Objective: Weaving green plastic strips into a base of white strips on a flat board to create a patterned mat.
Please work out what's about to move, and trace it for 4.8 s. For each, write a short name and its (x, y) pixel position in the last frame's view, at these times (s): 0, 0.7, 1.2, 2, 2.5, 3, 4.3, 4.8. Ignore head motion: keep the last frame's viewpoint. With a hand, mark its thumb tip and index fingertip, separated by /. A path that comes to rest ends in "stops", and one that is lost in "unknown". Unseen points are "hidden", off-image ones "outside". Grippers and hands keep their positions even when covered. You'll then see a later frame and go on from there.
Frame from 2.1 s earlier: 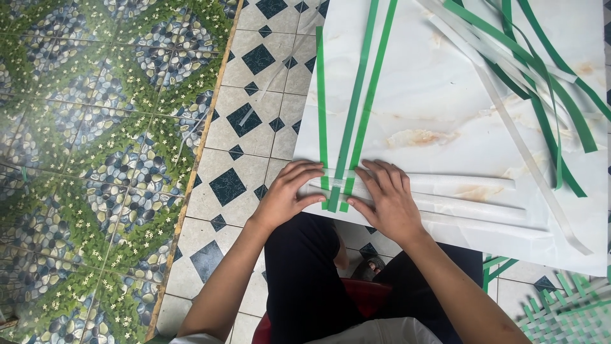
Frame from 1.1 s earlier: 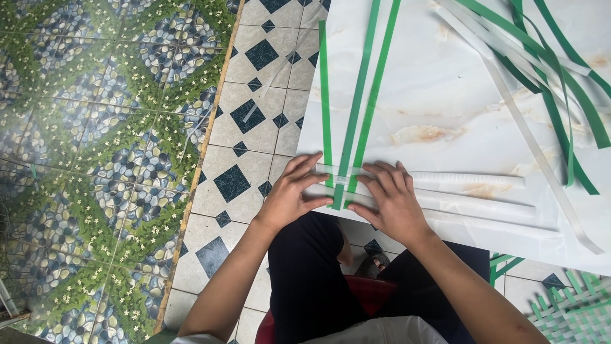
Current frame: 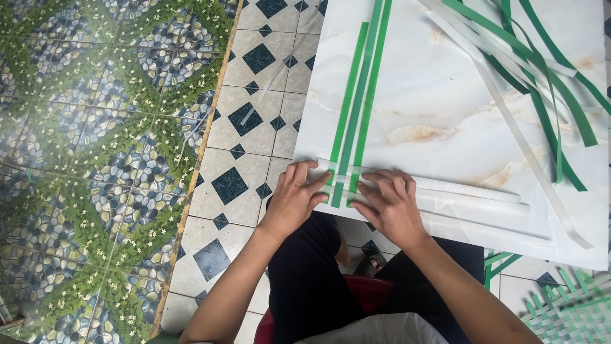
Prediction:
left hand: (326, 198)/(330, 178) (327, 197)/(331, 177) (321, 187)/(330, 174) (315, 188)/(328, 174) (327, 200)/(329, 174) (326, 199)/(329, 176) (339, 201)/(334, 173) (339, 201)/(335, 173)
right hand: (354, 203)/(360, 189) (359, 202)/(358, 177) (359, 198)/(356, 177) (354, 201)/(353, 183) (352, 205)/(350, 187) (353, 204)/(361, 182) (358, 205)/(363, 187) (359, 193)/(367, 167)

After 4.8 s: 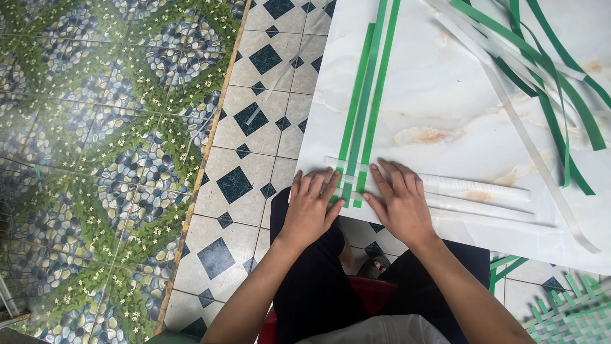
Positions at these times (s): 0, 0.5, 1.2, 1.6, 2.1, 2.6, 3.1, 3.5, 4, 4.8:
short bright green strip: (353, 113) (354, 113) (354, 113) (354, 115) (346, 113) (344, 112) stops
kinked dark green strip: (547, 107) (547, 107) (547, 107) (547, 107) (547, 107) (547, 107) (547, 107) (547, 107) (538, 101) (509, 65)
translucent white strip: (428, 181) (428, 187) (428, 188) (428, 187) (426, 186) (425, 184) (422, 183) (415, 180) stops
translucent white strip: (431, 200) (431, 201) (432, 202) (432, 200) (430, 199) (428, 197) (427, 197) (420, 193) stops
translucent white strip: (438, 215) (438, 216) (440, 215) (438, 214) (435, 213) (434, 211) (432, 212) (428, 207) stops
left hand: (344, 202)/(340, 174) (343, 202)/(339, 174) (345, 203)/(339, 177) (342, 198)/(339, 169) (331, 200)/(338, 148) (332, 199)/(336, 150) (332, 199)/(334, 147) (338, 192)/(327, 143) (330, 172)/(314, 136) (324, 169)/(314, 138)
right hand: (364, 194)/(372, 168) (365, 194)/(369, 170) (367, 195)/(372, 175) (361, 202)/(372, 168) (358, 210)/(366, 161) (355, 208)/(366, 159) (353, 207)/(362, 159) (434, 197)/(444, 173) (568, 166)/(574, 163) (555, 140)/(561, 127)

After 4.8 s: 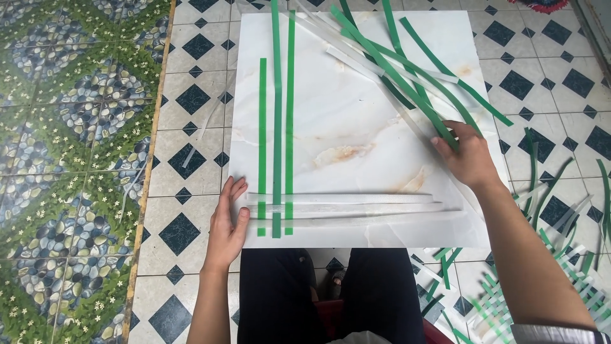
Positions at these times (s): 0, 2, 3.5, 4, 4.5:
kinked dark green strip: (398, 78) (342, 266) (300, 339) (318, 336) (286, 281)
left hand: (245, 206)/(232, 177) (263, 237)/(284, 227) (255, 297)/(295, 325) (297, 296)/(319, 328) (331, 287)/(358, 307)
right hand: (445, 137)/(447, 125) (496, 307)/(490, 299) unknown

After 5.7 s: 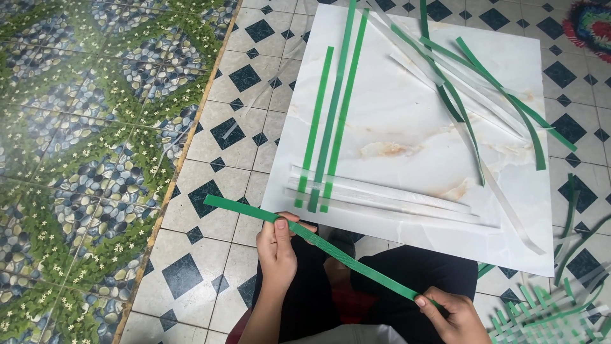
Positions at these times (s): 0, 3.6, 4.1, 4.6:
kinked dark green strip: (323, 245) (409, 16) outside (519, 74)
right hand: (418, 302)/(421, 312) (468, 53)/(466, 48) (475, 32)/(480, 31) (518, 131)/(492, 157)

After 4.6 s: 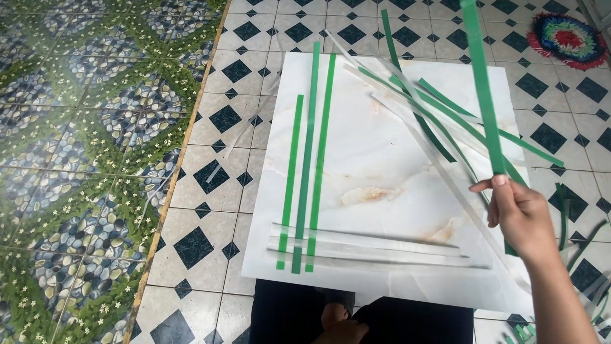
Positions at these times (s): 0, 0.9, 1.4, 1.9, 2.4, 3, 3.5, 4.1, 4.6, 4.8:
kinked dark green strip: (488, 119) (269, 250) (266, 251) (369, 232) (383, 230) (441, 179) (383, 146) (369, 146) (332, 155) (328, 157)
left hand: outside/(361, 339) (295, 293)/(312, 289) (295, 296)/(299, 278) (379, 312)/(374, 281) (371, 310)/(376, 292) (290, 250)/(302, 239) (316, 256)/(319, 250) (316, 254)/(320, 250) (322, 263)/(318, 255) (322, 263)/(318, 254)
right hand: (495, 178)/(474, 203) outside outside outside outside/(384, 343) (394, 283)/(393, 271) (345, 224)/(345, 223) (340, 224)/(343, 225) (336, 227)/(337, 209) (337, 226)/(339, 201)

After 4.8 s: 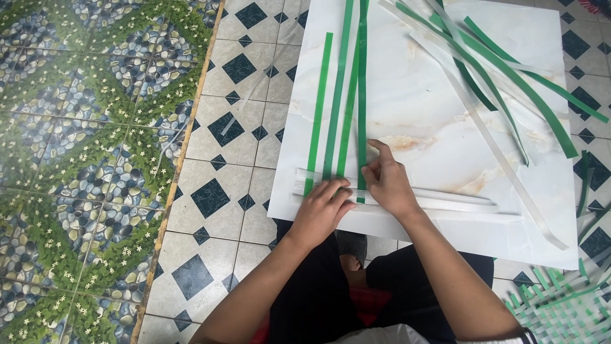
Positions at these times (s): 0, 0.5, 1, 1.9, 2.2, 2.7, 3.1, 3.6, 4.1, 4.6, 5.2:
long teal-green strip: (337, 97) (337, 97) (337, 97) (337, 97) (345, 96) (344, 89) (345, 88) (339, 86) (336, 85) (337, 91) (337, 95)
kinked dark green strip: (363, 97) (365, 98) (347, 111) (365, 115) (369, 113) (363, 115) (358, 117) (363, 112) (362, 113) (364, 113) (364, 119)
translucent white strip: (393, 189) (393, 189) (393, 189) (401, 191) (405, 194) (415, 196) (412, 197) (408, 194) (410, 192) (405, 193) (402, 195)
translucent white strip: (397, 200) (397, 200) (397, 200) (406, 207) (412, 211) (418, 211) (414, 212) (411, 209) (414, 212) (408, 211) (406, 212)
translucent white strip: (404, 211) (405, 207) (410, 204) (413, 206) (419, 211) (422, 214) (419, 215) (415, 212) (422, 210) (419, 210) (416, 213)
left hand: (352, 204)/(349, 195) (352, 203)/(350, 194) (352, 202)/(352, 194) (354, 203)/(353, 197) (341, 197)/(353, 180) (344, 211)/(351, 175) (348, 215)/(351, 175) (348, 213)/(350, 172) (347, 213)/(354, 175) (352, 215)/(355, 173) (354, 218)/(356, 176)
right hand: (368, 171)/(370, 145) (368, 173)/(368, 150) (368, 184)/(374, 150) (356, 211)/(359, 175) (354, 210)/(359, 173) (351, 217)/(355, 178) (356, 210)/(353, 176) (355, 213)/(351, 177) (354, 210)/(355, 174) (355, 206)/(357, 173) (362, 200)/(361, 172)

